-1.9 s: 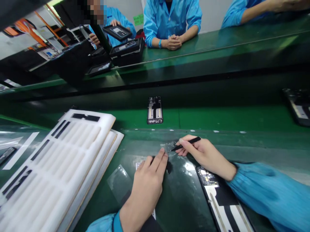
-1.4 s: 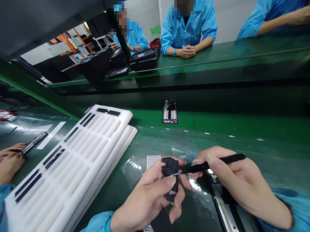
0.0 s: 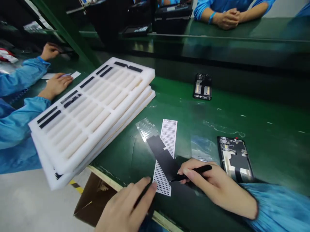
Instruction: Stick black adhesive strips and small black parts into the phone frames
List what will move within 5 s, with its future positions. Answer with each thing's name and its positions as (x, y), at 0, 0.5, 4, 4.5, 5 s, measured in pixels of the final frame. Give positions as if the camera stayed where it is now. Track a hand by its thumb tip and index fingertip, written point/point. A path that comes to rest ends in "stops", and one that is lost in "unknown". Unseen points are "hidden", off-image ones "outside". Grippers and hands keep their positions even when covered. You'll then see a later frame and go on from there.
black tweezers: (192, 173) (187, 188) (274, 131) (267, 132) (265, 132)
left hand: (136, 202)/(155, 185) (147, 214)/(163, 195) unknown
right hand: (184, 169)/(177, 177) (181, 190)/(173, 191) (271, 121)/(261, 129) (260, 124)/(261, 131) (258, 125)/(260, 131)

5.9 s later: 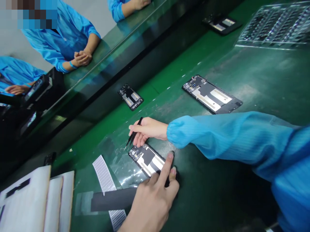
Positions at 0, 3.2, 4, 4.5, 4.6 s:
black tweezers: (134, 132) hidden (71, 202) outside outside
left hand: (159, 188)/(174, 174) outside/(106, 221) outside/(99, 208) outside outside

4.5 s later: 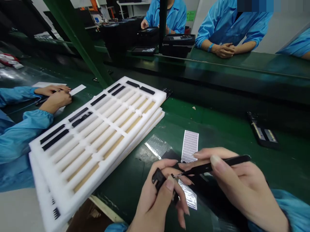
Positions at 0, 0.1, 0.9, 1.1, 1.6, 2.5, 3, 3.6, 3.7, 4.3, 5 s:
black tweezers: (213, 166) (213, 176) (261, 221) (290, 189) (243, 161) (241, 175) (240, 175) (305, 208) (309, 213) outside (212, 197)
small black plastic part: (164, 184) (170, 191) (189, 216) (178, 201) hidden hidden hidden (249, 215) (251, 218) (247, 224) hidden
left hand: (171, 175)/(176, 163) (180, 187)/(184, 172) (191, 206)/(206, 184) (176, 186)/(177, 159) (187, 187)/(206, 173) (207, 200)/(213, 190) (196, 196)/(214, 185) (264, 223)/(259, 201) (270, 226)/(263, 205) (248, 220)/(248, 197) (166, 222)/(183, 207)
right hand: (212, 158)/(195, 161) (211, 167)/(194, 167) (240, 208)/(222, 199) (267, 174)/(244, 167) (239, 155)/(227, 161) (235, 172)/(229, 181) (236, 170)/(229, 182) (301, 201)/(281, 205) (304, 204)/(284, 208) outside/(295, 218) (205, 194)/(199, 197)

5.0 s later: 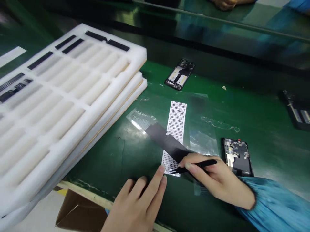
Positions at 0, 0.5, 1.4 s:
left hand: (146, 195)/(165, 179) (147, 195)/(168, 178) (158, 196)/(166, 177)
right hand: (186, 165)/(180, 168) (189, 168)/(182, 170) (190, 171)/(182, 170)

